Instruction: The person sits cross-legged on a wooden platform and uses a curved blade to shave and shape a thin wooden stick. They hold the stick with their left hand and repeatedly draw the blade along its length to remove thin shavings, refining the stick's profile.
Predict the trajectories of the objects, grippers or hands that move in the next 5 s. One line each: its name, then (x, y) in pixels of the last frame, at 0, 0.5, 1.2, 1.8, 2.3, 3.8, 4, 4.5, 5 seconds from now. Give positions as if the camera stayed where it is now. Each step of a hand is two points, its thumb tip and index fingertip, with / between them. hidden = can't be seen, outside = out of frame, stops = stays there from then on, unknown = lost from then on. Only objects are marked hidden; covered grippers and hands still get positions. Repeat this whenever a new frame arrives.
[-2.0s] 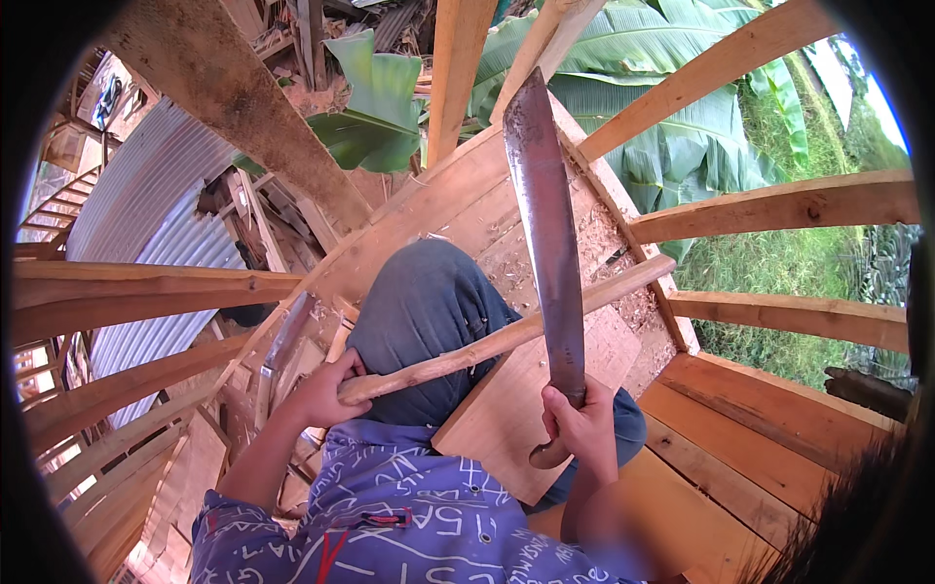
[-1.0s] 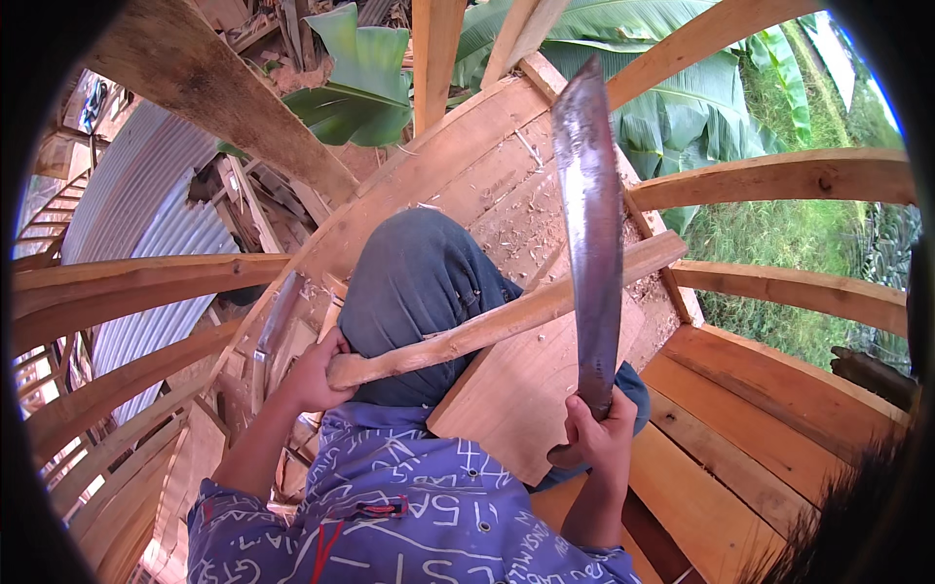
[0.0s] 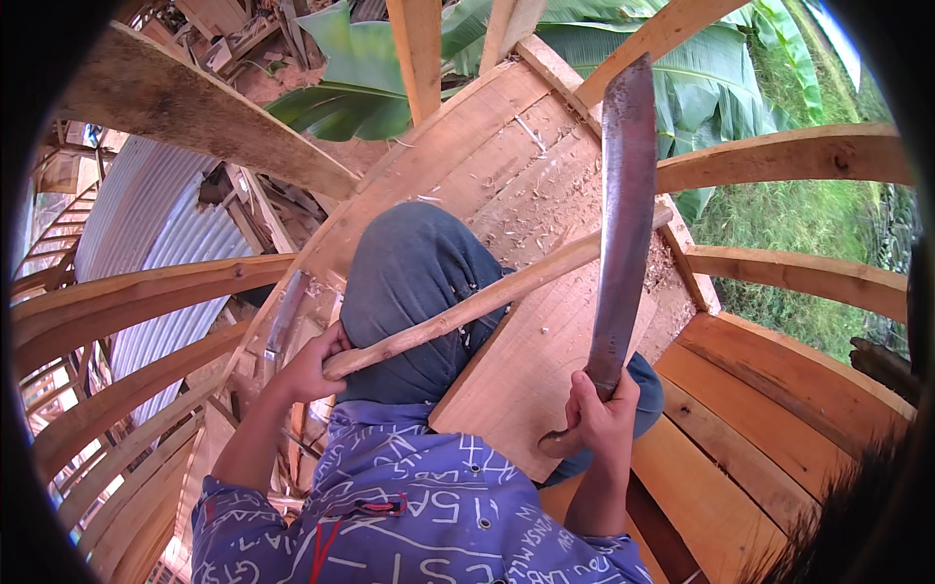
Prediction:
curved machete with wooden handle: (622, 270) (564, 261) (591, 251) (625, 253) (573, 265) (563, 306) (530, 321) (609, 282) (527, 310)
carved wooden stick: (497, 295) (493, 295) (493, 298) (496, 302) (490, 289) (491, 311) (487, 275) (506, 302) (500, 299)
left hand: (342, 386)/(346, 351) (338, 385)/(346, 347) (334, 385)/(349, 345) (328, 382)/(340, 353) (329, 381)/(341, 351) (337, 362)/(337, 332) (335, 366)/(332, 330) (346, 371)/(338, 337) (340, 375)/(337, 338)
right hand: (575, 373)/(582, 381) (554, 375)/(560, 376) (564, 363)/(570, 363) (578, 356)/(582, 363) (554, 378)/(560, 379) (561, 399)/(574, 397) (564, 393)/(582, 382) (620, 377)/(633, 379) (608, 357)/(617, 360)

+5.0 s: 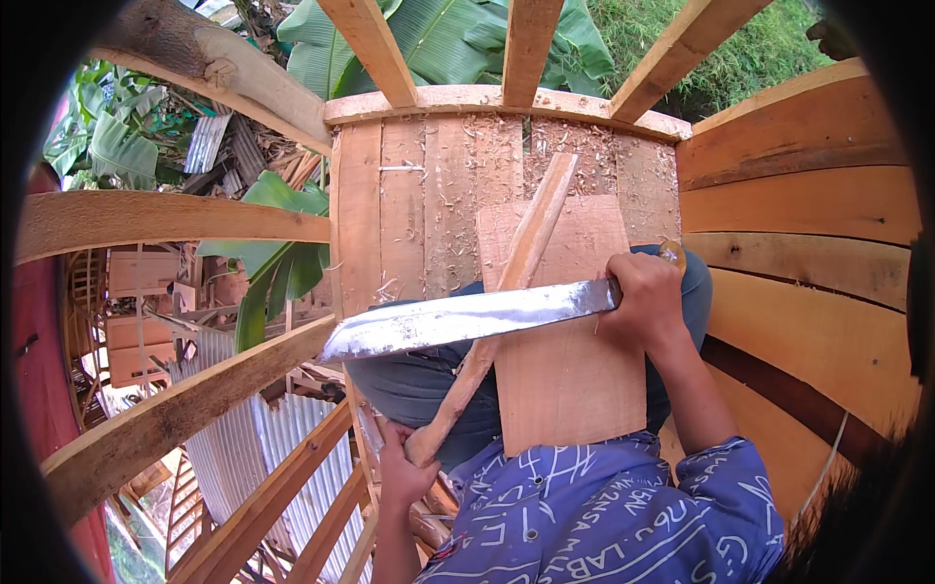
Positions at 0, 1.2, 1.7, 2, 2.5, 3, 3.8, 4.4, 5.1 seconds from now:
curved machete with wooden handle: (504, 311) (526, 215) (523, 206) (506, 254) (529, 218) (522, 213) (502, 245) (488, 270) (493, 228)
carved wooden stick: (501, 304) (486, 311) (482, 307) (474, 315) (456, 307) (438, 302) (439, 287) (439, 304) (475, 294)
left hand: (432, 456)/(409, 434) (424, 460)/(408, 436) (429, 458)/(407, 436) (425, 459)/(404, 439) (422, 455)/(397, 439) (421, 449)/(394, 436) (422, 440)/(395, 428) (427, 444)/(398, 430) (437, 449)/(405, 436)
right hand: (606, 284)/(616, 280) (633, 257)/(643, 258) (625, 247)/(634, 247) (608, 249)/(616, 246) (617, 222)/(624, 220) (613, 217)/(621, 214) (599, 239)/(602, 227) (579, 231)/(583, 227) (590, 197)/(602, 200)

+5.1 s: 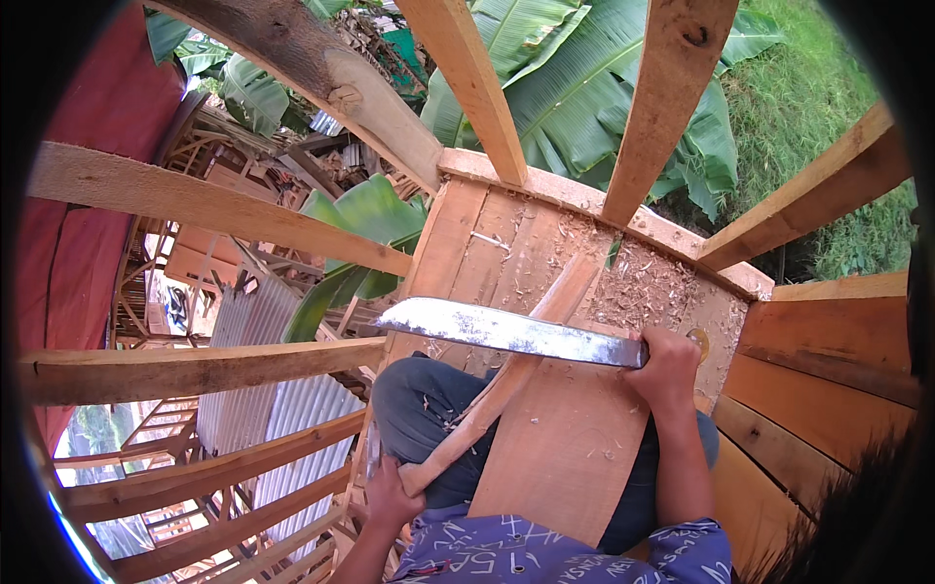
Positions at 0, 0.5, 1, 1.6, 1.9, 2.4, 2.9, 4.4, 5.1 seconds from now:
curved machete with wooden handle: (541, 337) (584, 284) (547, 343) (543, 345) (580, 275) (598, 269) (604, 266) (662, 268) (521, 382)
carved wooden stick: (511, 377) (507, 360) (484, 367) (481, 368) (487, 359) (492, 367) (490, 369) (448, 389) (521, 415)
left hand: (418, 487)/(397, 465) (416, 482)/(396, 459) (411, 480)/(392, 458) (412, 479)/(393, 459) (411, 474)/(395, 457) (416, 477)/(397, 458) (412, 476)/(395, 457) (399, 477)/(410, 465) (450, 503)/(453, 505)
right hand: (637, 341)/(647, 347) (671, 339)/(676, 336) (638, 349)/(647, 349) (635, 356)/(643, 354) (655, 343)/(663, 345) (673, 342)/(680, 343) (671, 338)/(680, 342) (684, 332)/(700, 345) (612, 408)/(617, 404)

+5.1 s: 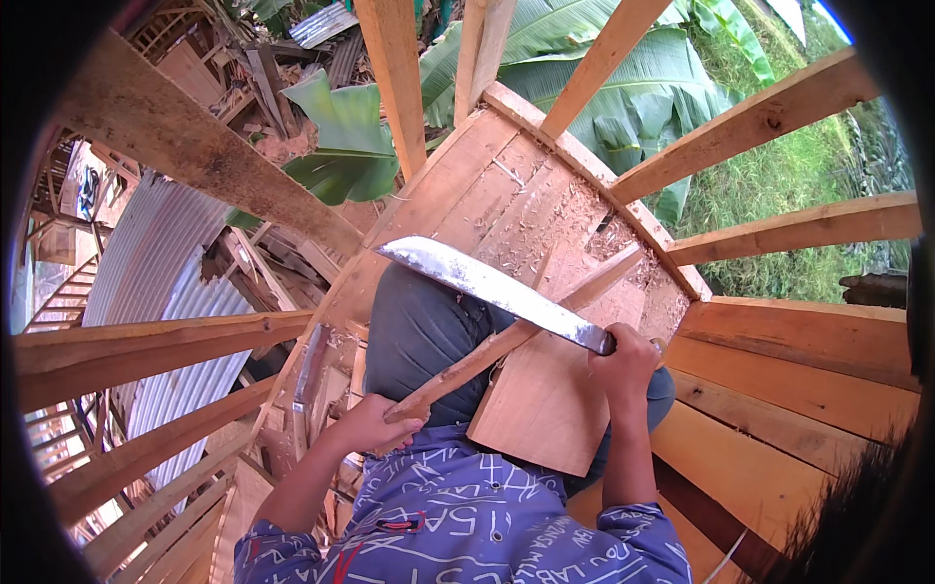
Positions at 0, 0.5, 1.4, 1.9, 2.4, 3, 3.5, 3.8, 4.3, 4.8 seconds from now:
curved machete with wooden handle: (523, 302) (580, 269) (645, 268) (594, 270) (578, 295) (631, 282) (628, 278) (654, 289) (667, 352) (657, 349)
carved wooden stick: (511, 336) (519, 341) (518, 339) (503, 319) (522, 271) (555, 237) (507, 237) (495, 249) (462, 322) (420, 343)
left hand: (420, 425)/(414, 430) (416, 430)/(411, 431) (417, 435)/(404, 431) (419, 423)/(400, 421) (470, 396)/(457, 388) (577, 353)/(567, 351) (584, 384)/(578, 366) (601, 383)/(596, 370) (599, 409)/(600, 391) (581, 423)/(579, 395)
right hand: (607, 340)/(612, 336) (630, 346)/(637, 347) (659, 343)/(665, 356) (639, 350)/(648, 349) (628, 371)/(639, 368) (599, 399)/(608, 415) (593, 416)/(599, 419) (602, 425)/(606, 408) (627, 416)/(623, 391) (615, 417)/(617, 400)

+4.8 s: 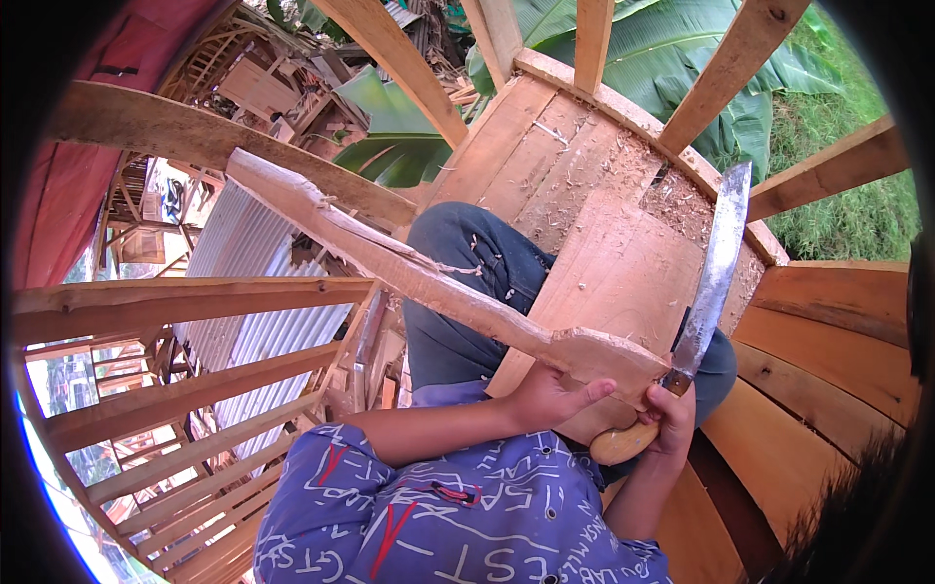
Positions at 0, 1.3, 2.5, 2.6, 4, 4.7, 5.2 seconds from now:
curved machete with wooden handle: (706, 307) (713, 319) (611, 249) (597, 246) (615, 248) (567, 297) (587, 267)
carved wooden stick: (438, 292) (517, 332) (537, 318) (537, 317) (563, 302) (567, 302) (559, 294)
left hand: (609, 387)/(612, 356) (421, 321)/(444, 289) (465, 370)/(446, 387) (467, 371)/(449, 387) (496, 361)/(481, 371) stops
right hand: (652, 385)/(661, 368) (677, 363)/(687, 353) (622, 370)/(625, 358) (624, 370)/(627, 356) (675, 345)/(681, 330) (658, 344)/(664, 328) (672, 336)/(679, 321)

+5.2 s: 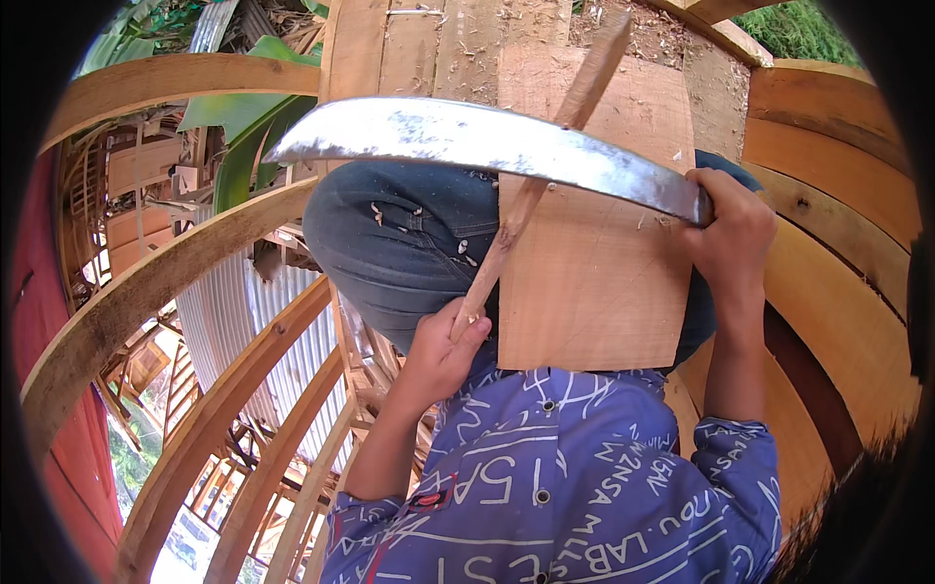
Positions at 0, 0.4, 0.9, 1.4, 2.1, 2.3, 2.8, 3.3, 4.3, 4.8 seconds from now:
curved machete with wooden handle: (548, 152) (533, 186) (518, 214) (540, 166) (518, 179) (633, 77) (650, 72) (544, 190) (544, 153) (497, 259)
carved wooden stick: (529, 197) (519, 193) (518, 192) (520, 182) (529, 187) (530, 180) (543, 185) (549, 189) (540, 192) (478, 217)
left hand: (485, 320)/(482, 321) (479, 319)/(478, 330) (486, 318)/(480, 328) (490, 316)/(483, 317) (501, 305)/(500, 296) (499, 313)/(496, 307) (500, 312)/(496, 306) (504, 309)/(496, 309) (491, 324)/(471, 309) (451, 332)/(425, 320)
right hand: (691, 203)/(695, 184) (682, 212)/(684, 193) (668, 225)/(666, 200) (689, 215)/(688, 193) (672, 228)/(669, 205) (728, 190)/(728, 167) (736, 183)/(740, 162) (681, 208)/(693, 187) (701, 210)/(697, 185) (610, 233)/(623, 233)

